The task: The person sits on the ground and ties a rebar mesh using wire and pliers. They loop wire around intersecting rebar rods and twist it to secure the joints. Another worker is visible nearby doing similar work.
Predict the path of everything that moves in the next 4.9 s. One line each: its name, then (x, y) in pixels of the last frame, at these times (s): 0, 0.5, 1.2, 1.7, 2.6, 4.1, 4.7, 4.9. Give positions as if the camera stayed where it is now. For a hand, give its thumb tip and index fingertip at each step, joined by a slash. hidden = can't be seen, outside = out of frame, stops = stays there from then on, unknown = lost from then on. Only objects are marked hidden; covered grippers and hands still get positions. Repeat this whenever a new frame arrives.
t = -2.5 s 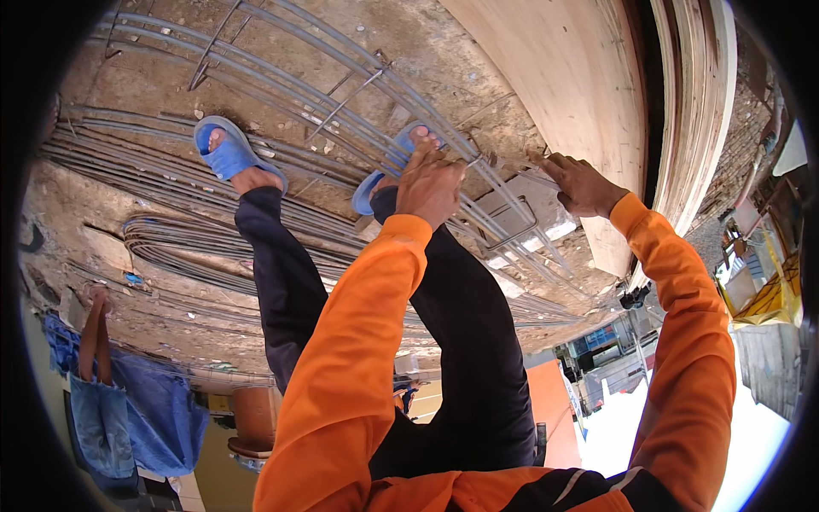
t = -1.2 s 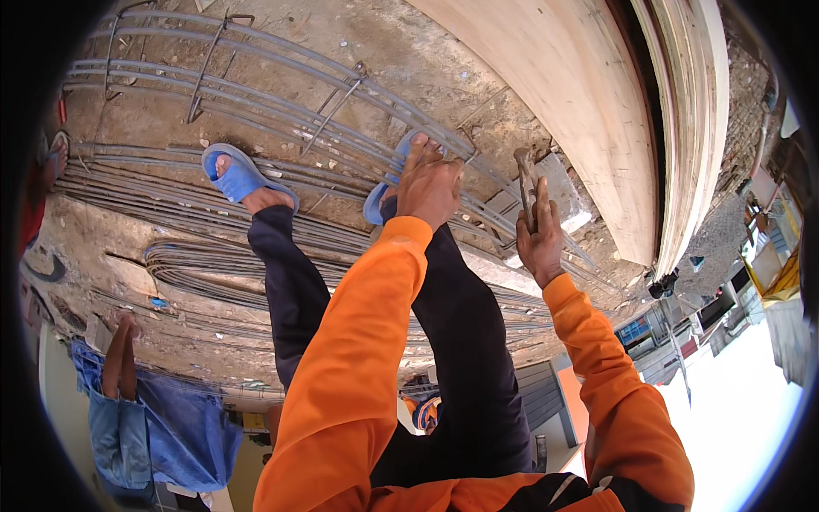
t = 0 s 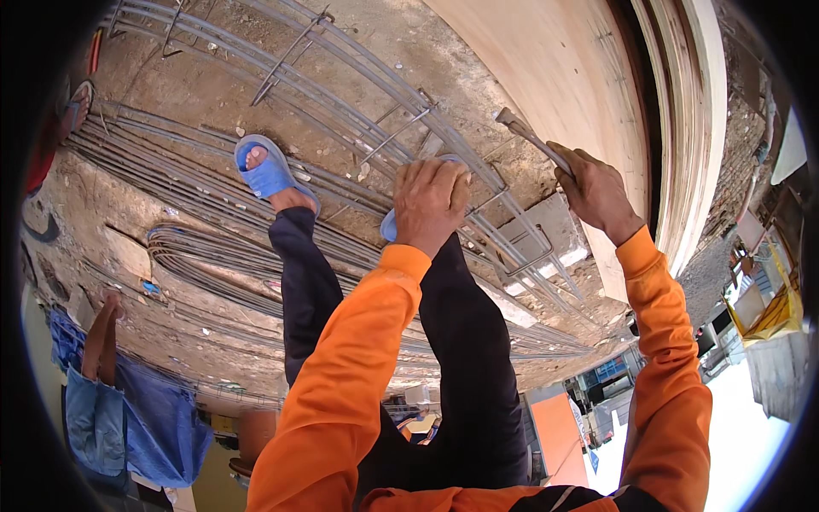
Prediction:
long-handled steel pincers: (535, 141) (508, 109) (508, 73) (515, 98) (507, 98) (507, 124) (506, 114) (494, 146)
left hand: (466, 180)/(460, 169) (367, 154)/(379, 153) (370, 144)/(378, 149) (369, 143)/(381, 150) (366, 143)/(377, 152) (363, 143)/(375, 150) (359, 144)/(370, 149) (355, 144)/(365, 148)
right hand: (566, 173)/(556, 148) (549, 137)/(521, 85) (517, 52)/(515, 39) (548, 126)/(551, 106) (544, 110)/(537, 104) (553, 155)/(508, 101) (534, 162)/(519, 102) (530, 180)/(510, 124)

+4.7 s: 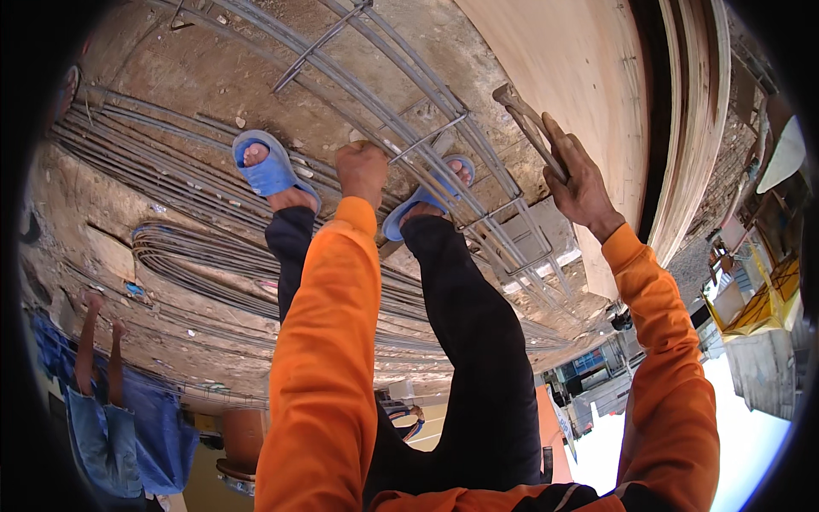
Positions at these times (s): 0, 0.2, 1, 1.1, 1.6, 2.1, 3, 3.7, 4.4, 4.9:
long-handled steel pincers: (531, 129) (513, 158) (494, 160) (514, 150) (506, 167) (513, 77) (480, 7) (490, 1) (489, 11) outside
left hand: (372, 145)/(384, 152) (368, 146)/(377, 150) (364, 149)/(373, 151) (364, 149)/(372, 150) (372, 147)/(380, 151) (316, 127)/(300, 119) (322, 77)/(313, 95) (317, 75)/(311, 89) (304, 82)/(317, 80) (304, 81)/(322, 78)
right hand: (552, 177)/(546, 119) (544, 193)/(530, 139) (510, 202)/(511, 142) (510, 204)/(516, 144) (507, 212)/(517, 157) (543, 119)/(534, 89) outside outside (530, 3)/outside outside

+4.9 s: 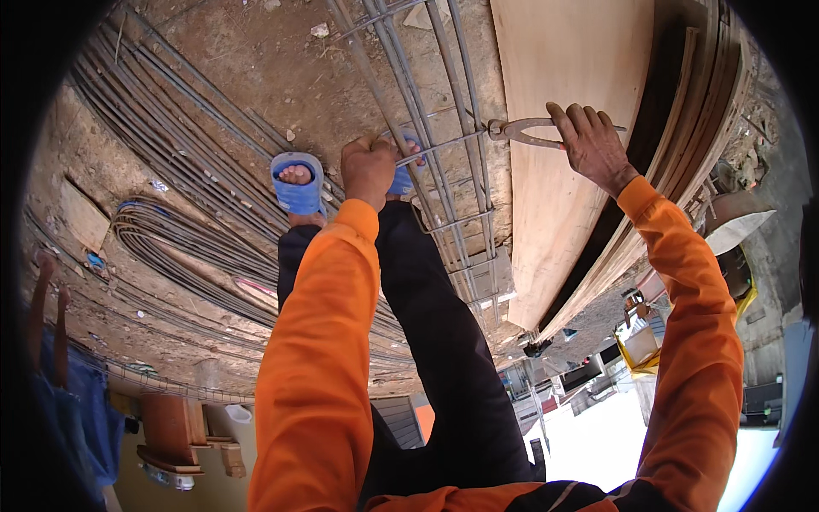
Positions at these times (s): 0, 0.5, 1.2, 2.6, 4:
long-handled steel pincers: (539, 132) (534, 136) (534, 124) (519, 162) (522, 35)
left hand: (382, 140)/(397, 143) (375, 140)/(389, 145) (377, 135)/(383, 136) (370, 132)/(372, 133) (309, 57)/(334, 72)
right hand: (566, 135)/(552, 103) (561, 154)/(562, 137) (564, 117)/(547, 93) (505, 208)/(530, 162) (557, 85)/(555, 44)

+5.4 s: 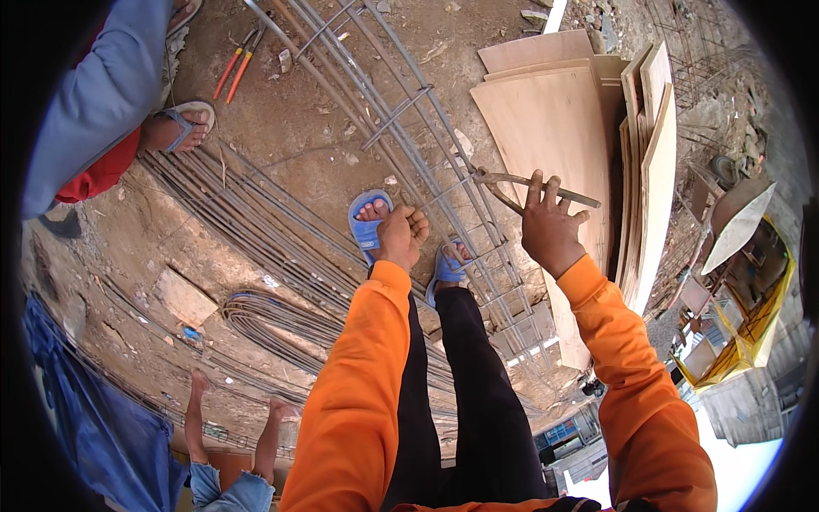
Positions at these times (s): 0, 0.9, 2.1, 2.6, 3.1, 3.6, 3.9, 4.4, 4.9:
long-handled steel pincers: (518, 189) (517, 185) (514, 171) (518, 169) (504, 187) (515, 173) (509, 169) (514, 190) (509, 178)
left hand: (407, 207)/(412, 209) (403, 207)/(407, 210) (406, 206)/(408, 208) (404, 199)/(409, 204) (399, 199)/(403, 204) (403, 202)/(408, 194) (402, 199)/(407, 193) (396, 190)/(399, 184) (390, 190)/(393, 184)
right hand: (533, 219)/(543, 177) (542, 188)/(545, 181) (540, 176)/(543, 167) (542, 178)/(538, 160) (520, 217)/(531, 209) (544, 183)/(532, 157) (548, 185)/(530, 163) (533, 217)/(511, 206) (542, 204)/(534, 171)

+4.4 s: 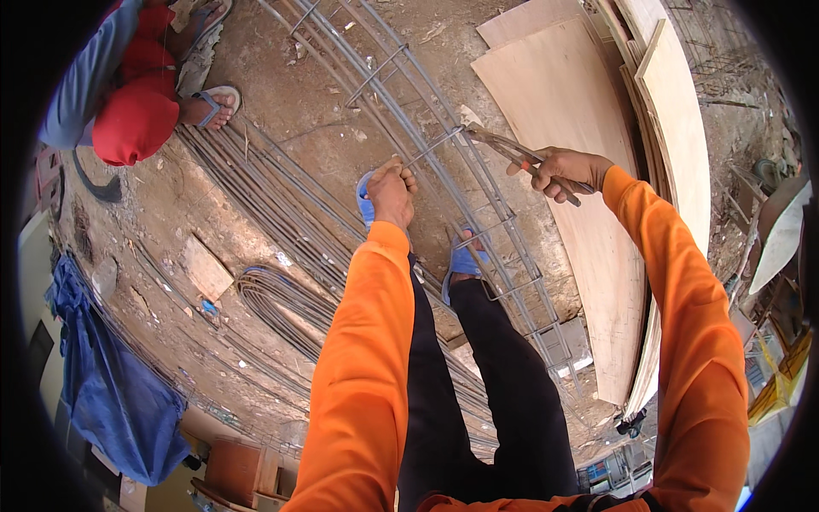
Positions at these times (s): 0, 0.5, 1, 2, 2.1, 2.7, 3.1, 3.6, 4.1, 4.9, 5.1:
long-handled steel pincers: (514, 154) (510, 143) (506, 148) (515, 171) (518, 169) (497, 179) (505, 169) (516, 154) (482, 59) (459, 65) (475, 52)
left hand: (396, 163)/(400, 158) (392, 164)/(396, 160) (388, 165)/(392, 160) (453, 148)/(445, 138) (453, 148)/(445, 138) (452, 144)/(444, 136) (454, 141)/(444, 134) (448, 126)/(435, 117) (351, 114)/(356, 119) stops
right hand: (537, 181)/(515, 175) (549, 171)/(539, 136) (548, 180)/(523, 148) (549, 210)/(528, 166) (552, 209)/(531, 164) (530, 217)/(514, 170) (498, 220)/(514, 170) (516, 201)/(519, 166) (505, 77)/(503, 43) (480, 69)/(508, 66) (499, 37)/(495, 28)

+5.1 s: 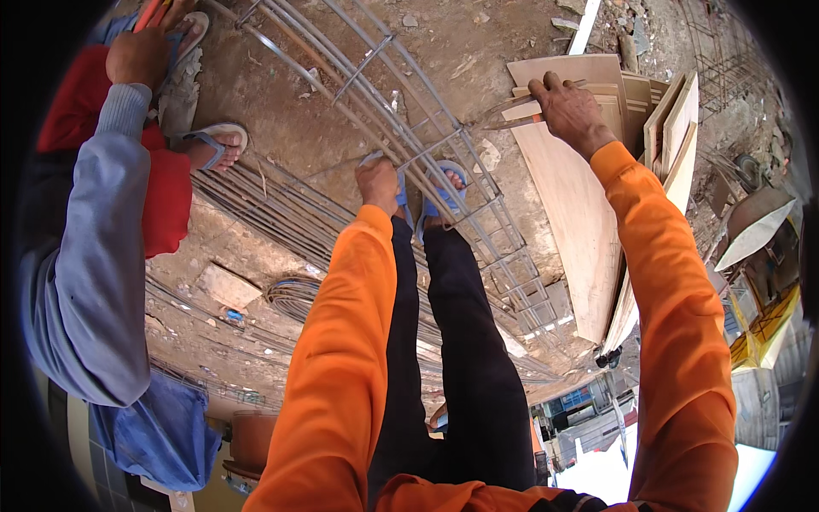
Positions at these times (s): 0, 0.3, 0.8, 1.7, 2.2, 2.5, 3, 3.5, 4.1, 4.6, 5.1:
long-handled steel pincers: (517, 113) (519, 133) (513, 121) (519, 131) (511, 153) (524, 141) (520, 119) (519, 144) (504, 155) (498, 144) (508, 139)
left hand: (386, 160)/(388, 164) (389, 160)/(393, 162) (389, 158)/(393, 164) (393, 164)/(398, 170) (393, 163)/(398, 167) (386, 158)/(394, 161) (393, 160)/(394, 164) (387, 160)/(390, 164) (440, 146)/(433, 137) stops
right hand: (543, 103)/(539, 88) (550, 143)/(555, 125) (538, 121)/(553, 108) (550, 149)/(548, 138) (520, 183)/(533, 178) (559, 173)/(553, 145) (547, 124)/(524, 97) (553, 168)/(524, 143) (536, 185)/(515, 142) (519, 176)/(516, 133) (515, 180)/(521, 137)

